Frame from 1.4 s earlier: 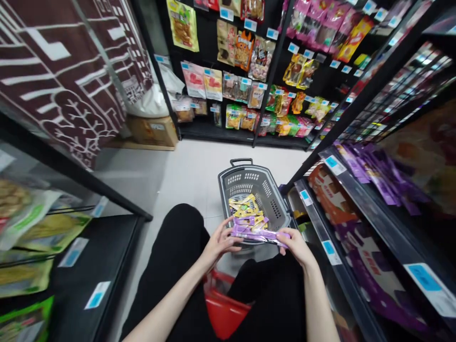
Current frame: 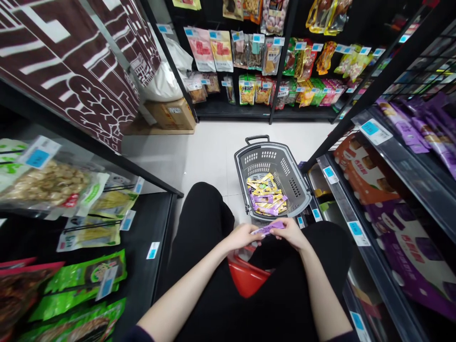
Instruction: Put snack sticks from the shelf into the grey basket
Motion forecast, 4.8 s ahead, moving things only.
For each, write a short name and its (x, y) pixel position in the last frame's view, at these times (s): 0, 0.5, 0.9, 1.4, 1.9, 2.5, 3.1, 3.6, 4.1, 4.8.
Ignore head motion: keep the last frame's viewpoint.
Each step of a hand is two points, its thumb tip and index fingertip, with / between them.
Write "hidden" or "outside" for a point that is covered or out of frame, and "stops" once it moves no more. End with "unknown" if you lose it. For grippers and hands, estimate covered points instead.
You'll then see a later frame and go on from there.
purple snack stick packet: (266, 229) (259, 236) (272, 225) (272, 213) (274, 210) hidden hidden hidden hidden hidden
purple snack stick packet: hidden hidden hidden hidden hidden hidden hidden (412, 109) (276, 217) (273, 221)
left hand: (266, 236)/(261, 242) (264, 244)/(266, 242) (255, 237)/(263, 221) (253, 214)/(253, 214) (250, 210)/(249, 219) (255, 216)/(253, 223) (254, 221)/(253, 229) (255, 221)/(255, 227) (252, 216)/(253, 204) (259, 226)/(262, 218)
right hand: (269, 230)/(269, 228) (278, 217)/(277, 217) (296, 219)/(293, 209) (294, 213)/(292, 214) (296, 205)/(294, 204) (388, 185)/(381, 179) (403, 128)/(410, 130) (433, 128)/(429, 117) (297, 229)/(291, 225) (288, 223)/(288, 217)

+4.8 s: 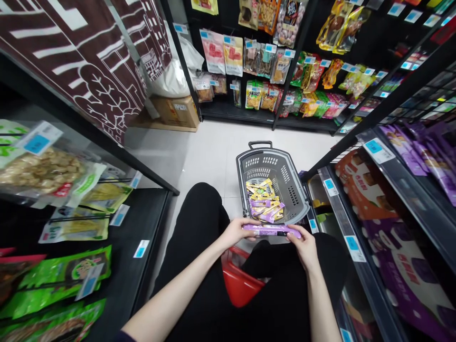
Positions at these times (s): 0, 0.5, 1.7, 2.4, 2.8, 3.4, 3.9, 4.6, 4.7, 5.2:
purple snack stick packet: (272, 230) (272, 232) (274, 224) (260, 243) (265, 244) (270, 246) (270, 242) (289, 220) (286, 213) hidden
left hand: (259, 234)/(262, 225) (257, 232)/(260, 229) (253, 220)/(256, 212) (270, 243)/(270, 243) (262, 258)/(268, 252) (261, 243)/(261, 254) (255, 250)/(257, 248) (253, 219)/(251, 223) (254, 218)/(251, 223) (253, 232)/(253, 238)
right hand: (287, 233)/(288, 227) (283, 235)/(284, 235) (297, 228)/(293, 221) (273, 234)/(273, 228) (288, 229)/(286, 226) (301, 236)/(297, 239) (286, 236)/(287, 230) (297, 221)/(299, 220) (293, 219)/(296, 218) (438, 169)/(422, 163)

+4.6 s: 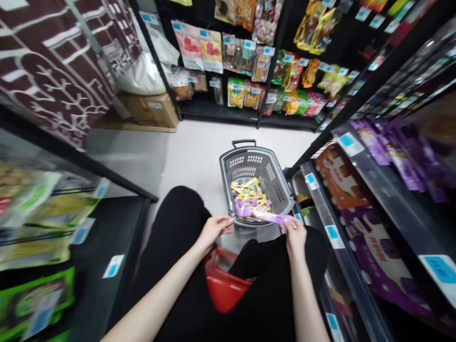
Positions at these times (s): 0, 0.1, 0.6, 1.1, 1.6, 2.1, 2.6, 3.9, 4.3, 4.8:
purple snack stick packet: hidden hidden hidden (367, 141) (293, 165) (256, 225) (254, 230) (256, 232) (259, 235) (245, 250)
left hand: (236, 221)/(235, 225) (236, 219)/(235, 225) (237, 234)/(238, 239) (234, 236)/(237, 240) (233, 217)/(244, 218) (239, 229)/(240, 219) (240, 230)/(238, 227) (241, 237)/(244, 228) (239, 247)/(251, 230) (251, 253)/(249, 258)
right hand: (281, 218)/(283, 217) (277, 216)/(280, 215) (396, 160)/(385, 156) (369, 154)/(377, 152) (327, 189)/(322, 180) (276, 230)/(277, 221) (269, 235)/(271, 234) (277, 230)/(278, 224) (283, 227)/(281, 223) (261, 237)/(261, 232)

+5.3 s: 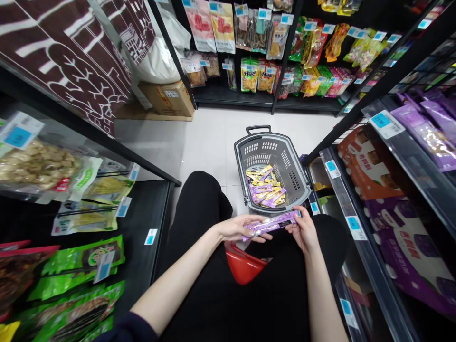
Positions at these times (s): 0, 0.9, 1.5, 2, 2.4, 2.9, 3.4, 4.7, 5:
purple snack stick packet: (271, 224) (272, 213) (272, 207) (283, 191) hidden hidden hidden hidden hidden
purple snack stick packet: hidden hidden hidden hidden (445, 126) (406, 125) (252, 194) (253, 230) (263, 221)
left hand: (257, 235)/(270, 219) (252, 205)/(249, 213) (250, 200)/(243, 212) (253, 208)/(254, 208) (254, 212)/(256, 214) (260, 215)/(260, 216) (253, 208)/(255, 200) (264, 223)/(264, 225) (262, 228)/(266, 223)
right hand: (294, 214)/(295, 208) (298, 211)/(299, 227) (298, 199)/(300, 212) (296, 185)/(295, 188) outside (406, 154)/(399, 158) (242, 224)/(241, 221) (271, 207)/(267, 211) (285, 202)/(283, 204)

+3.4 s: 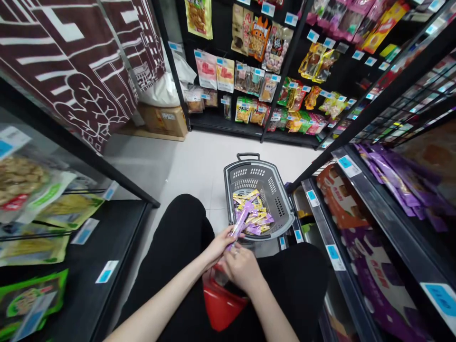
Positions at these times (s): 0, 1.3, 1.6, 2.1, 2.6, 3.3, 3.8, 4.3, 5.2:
purple snack stick packet: (241, 221) (239, 261) (250, 250) (261, 238) (257, 231) (269, 231) hidden hidden hidden
purple snack stick packet: hidden hidden hidden hidden hidden hidden hidden (423, 156) (257, 229)
left hand: (241, 236)/(243, 227) (251, 253)/(251, 256) (249, 259)/(252, 253) (243, 245)/(246, 240) (238, 228)/(237, 232) (238, 247)/(240, 244) (228, 255)/(231, 249) unknown
right hand: (228, 254)/(227, 250) (258, 236)/(255, 240) (272, 231)/(270, 233) (282, 230)/(284, 225) (280, 232)/(280, 231) (283, 230)/(281, 229) (377, 201)/(375, 196) (412, 174)/(409, 175) (275, 227)/(270, 233)

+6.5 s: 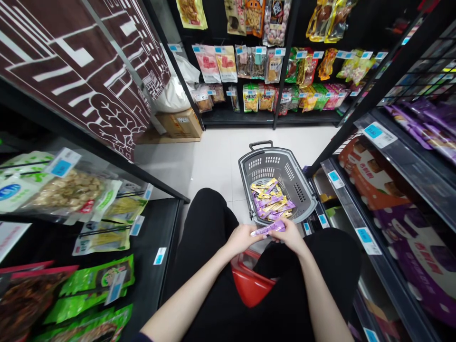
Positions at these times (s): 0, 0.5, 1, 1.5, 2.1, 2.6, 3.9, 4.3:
purple snack stick packet: (268, 229) (270, 236) (276, 230) (276, 216) (284, 209) hidden hidden hidden
left hand: (265, 236)/(254, 242) (268, 248)/(270, 245) (252, 247)/(267, 226) (255, 217)/(260, 217) (258, 220)/(258, 226) (261, 224)/(262, 232) (256, 221)/(255, 213) (259, 223)/(258, 209)
right hand: (268, 232)/(274, 228) (288, 225)/(284, 224) (301, 222)/(297, 219) (296, 214)/(296, 215) (302, 206)/(300, 209) (371, 181)/(364, 177) (290, 223)/(289, 231) (294, 223)/(294, 234)

